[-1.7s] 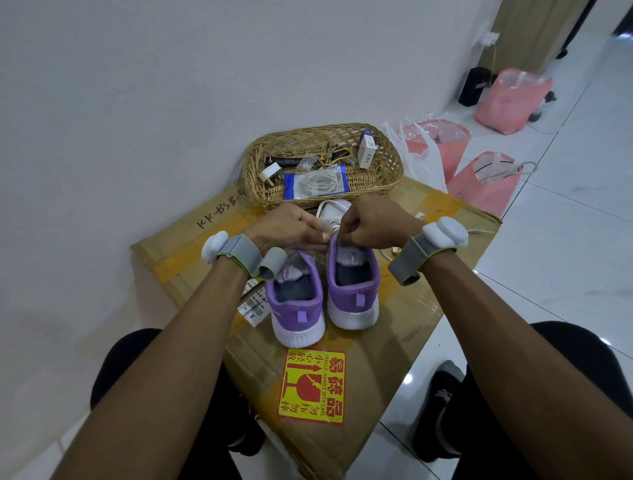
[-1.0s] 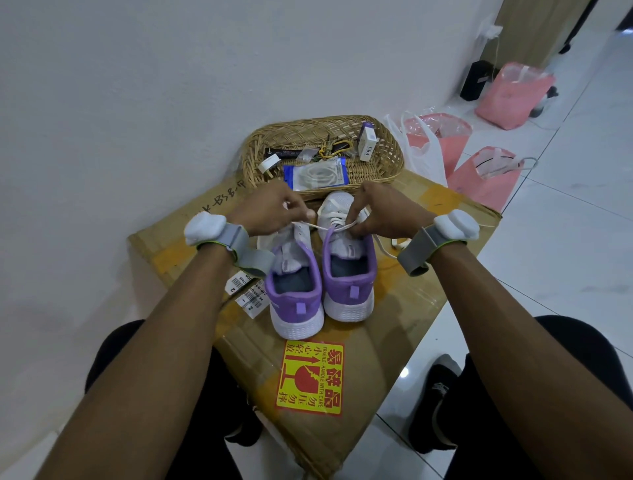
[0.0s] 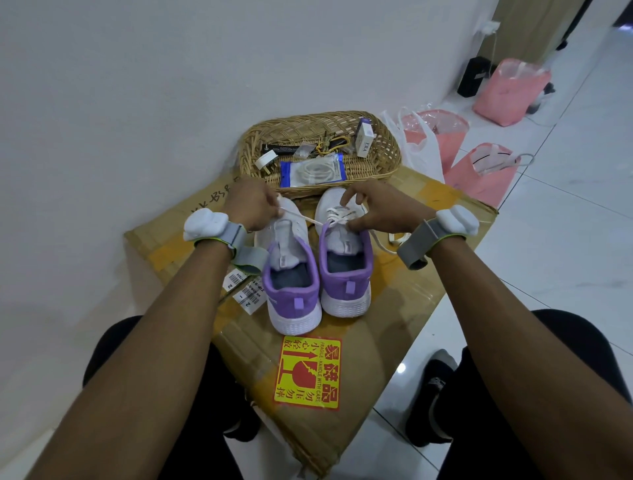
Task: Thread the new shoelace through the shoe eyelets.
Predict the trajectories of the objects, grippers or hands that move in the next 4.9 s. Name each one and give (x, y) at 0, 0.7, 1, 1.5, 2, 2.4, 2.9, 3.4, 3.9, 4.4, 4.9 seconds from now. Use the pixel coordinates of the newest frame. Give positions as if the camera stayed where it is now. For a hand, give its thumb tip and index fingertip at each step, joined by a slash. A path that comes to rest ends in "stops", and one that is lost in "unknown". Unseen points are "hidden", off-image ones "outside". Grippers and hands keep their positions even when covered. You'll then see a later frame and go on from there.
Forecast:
white shoelace: (331, 219) (340, 220) (342, 221) (340, 220) (350, 223) (355, 223) (352, 228) (356, 222) stops
left hand: (283, 211)/(278, 208) (313, 218)/(307, 237) (313, 215)/(304, 240) (285, 194)/(301, 181) (350, 226)/(352, 222) (357, 234)/(358, 230) (360, 241)/(358, 234) (338, 228)/(344, 205) stops
right hand: (347, 225)/(343, 203) (369, 222)/(377, 235) (362, 227)/(372, 235) (360, 212)/(374, 217) (367, 236)/(362, 234) (371, 235)/(363, 232) (372, 232)/(365, 234) (384, 192)/(396, 195) (396, 211)/(398, 193) (393, 228)/(384, 209) (377, 239)/(372, 225)

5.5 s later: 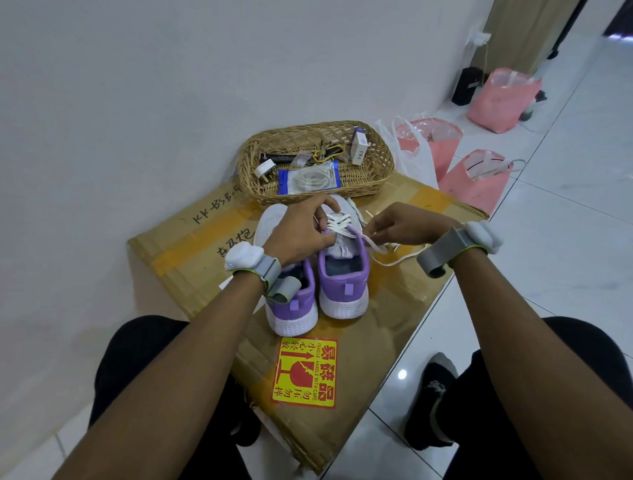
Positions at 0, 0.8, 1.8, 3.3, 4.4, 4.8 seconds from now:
white shoelace: (343, 225) (341, 207) (338, 213) (325, 224) stops
left hand: (331, 238)/(338, 214) (330, 198)/(335, 196) (327, 195)/(322, 192) (314, 239)/(320, 237) (312, 240)/(318, 238) (296, 224)/(289, 229)
right hand: (369, 239)/(364, 241) (369, 146)/(362, 168) (363, 155)/(364, 166) (328, 235)/(334, 238) (344, 236)/(332, 219) (341, 241)/(335, 218)

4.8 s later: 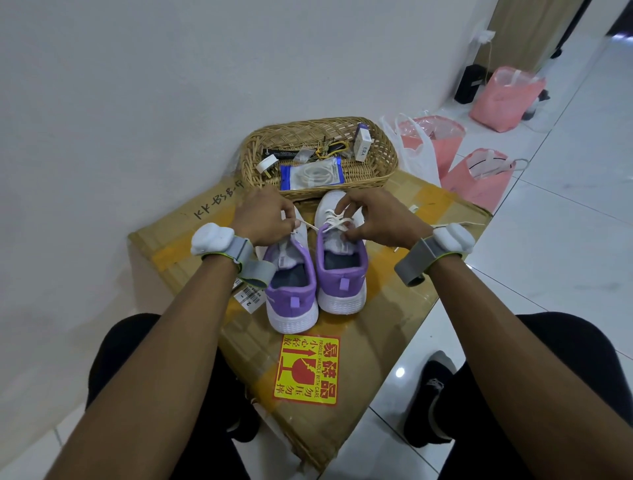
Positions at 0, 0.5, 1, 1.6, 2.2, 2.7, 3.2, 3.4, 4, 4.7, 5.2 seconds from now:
white shoelace: (331, 223) (337, 220) (340, 221) (352, 211) (343, 212) (348, 215) (341, 222) (341, 219) (342, 221) (345, 214) (345, 215)
left hand: (299, 220)/(292, 225) (295, 216)/(291, 217) (324, 220)/(318, 230) (339, 213)/(352, 214) (323, 211)/(333, 211) (344, 208)/(343, 214) (292, 213)/(286, 217) (326, 215)/(328, 211) (325, 207)/(309, 224) (330, 212)/(339, 210) (341, 214)/(335, 199)
right hand: (344, 238)/(339, 215) (363, 222)/(373, 235) (354, 224)/(370, 246) (358, 185)/(360, 199) (356, 183)/(366, 207) (357, 196)/(370, 217) (403, 222)/(410, 214) (359, 207)/(360, 206) (363, 215)/(375, 226) (356, 194)/(350, 204) (347, 206)/(346, 214)

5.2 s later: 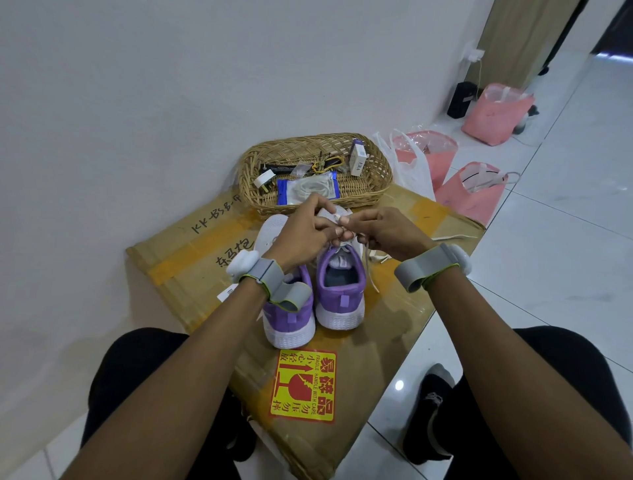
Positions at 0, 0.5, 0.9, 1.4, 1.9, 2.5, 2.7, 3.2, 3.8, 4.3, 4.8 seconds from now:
white shoelace: (340, 230) (340, 233) (344, 234) (336, 236) (335, 243) stops
white shoelace: (380, 255) (380, 255) (380, 255) (380, 255) (380, 255) (400, 238) (426, 238) (451, 214) (365, 202) (275, 210) (261, 217)
left hand: (336, 229)/(331, 214) (340, 232)/(333, 217) (340, 237)/(339, 240) (311, 244)/(308, 249) (337, 261)/(309, 266) (366, 196)/(360, 201) (406, 224)/(406, 223) (399, 219)/(397, 230) (313, 215)/(315, 202) (286, 245)/(284, 243) (287, 246)/(286, 242)
right hand: (342, 221)/(342, 228) (341, 222)/(346, 235) (340, 223)/(342, 238) (367, 220)/(375, 235) (347, 226)/(355, 244) (421, 214)/(418, 211) (442, 227)/(444, 222) (437, 211)/(438, 213) (351, 146)/(354, 151) (301, 186)/(300, 197) (299, 220)/(305, 229)

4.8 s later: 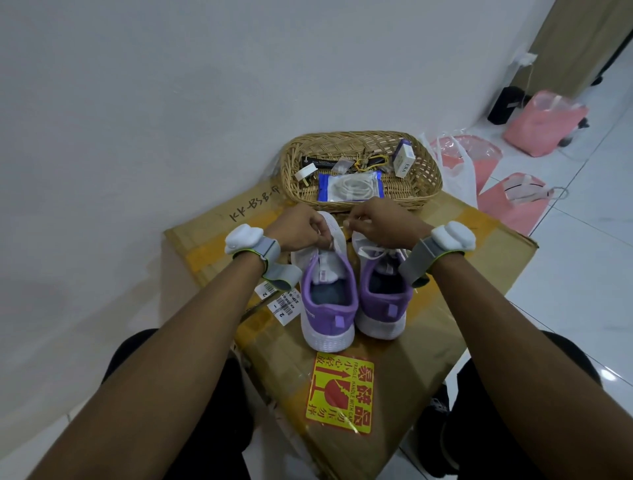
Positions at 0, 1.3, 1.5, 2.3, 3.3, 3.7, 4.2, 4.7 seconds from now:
white shoelace: (347, 224) (410, 230) (392, 217) (400, 229) (396, 233) (300, 214) (286, 227) (287, 231)
left hand: (331, 247)/(330, 243) (324, 236)/(322, 242) (313, 210)/(313, 214) (307, 242)/(305, 244) (300, 245)/(308, 245) (279, 188)/(282, 184) (252, 214)/(254, 207) (253, 217)/(249, 211)
right hand: (346, 221)/(350, 231) (343, 238)/(341, 235) (333, 227)/(332, 226) (320, 233)/(322, 237) (315, 238)/(313, 238) (335, 243)/(331, 226) stops

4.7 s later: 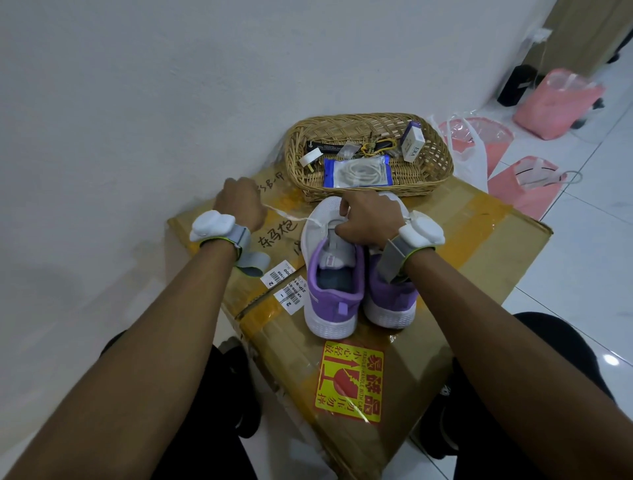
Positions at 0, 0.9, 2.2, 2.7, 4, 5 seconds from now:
white shoelace: (293, 218) (384, 214) (353, 235) (362, 212) (356, 226) (357, 223)
left hand: (258, 204)/(253, 198) (327, 209)/(324, 211) (341, 231)/(343, 231) (323, 215)/(321, 189) (339, 238)/(339, 193) (334, 216)/(337, 206)
right hand: (343, 227)/(343, 213) (410, 169)/(414, 170) (363, 227)/(362, 227) (386, 189)/(385, 200) (380, 213)/(377, 211) (365, 216)/(366, 214)

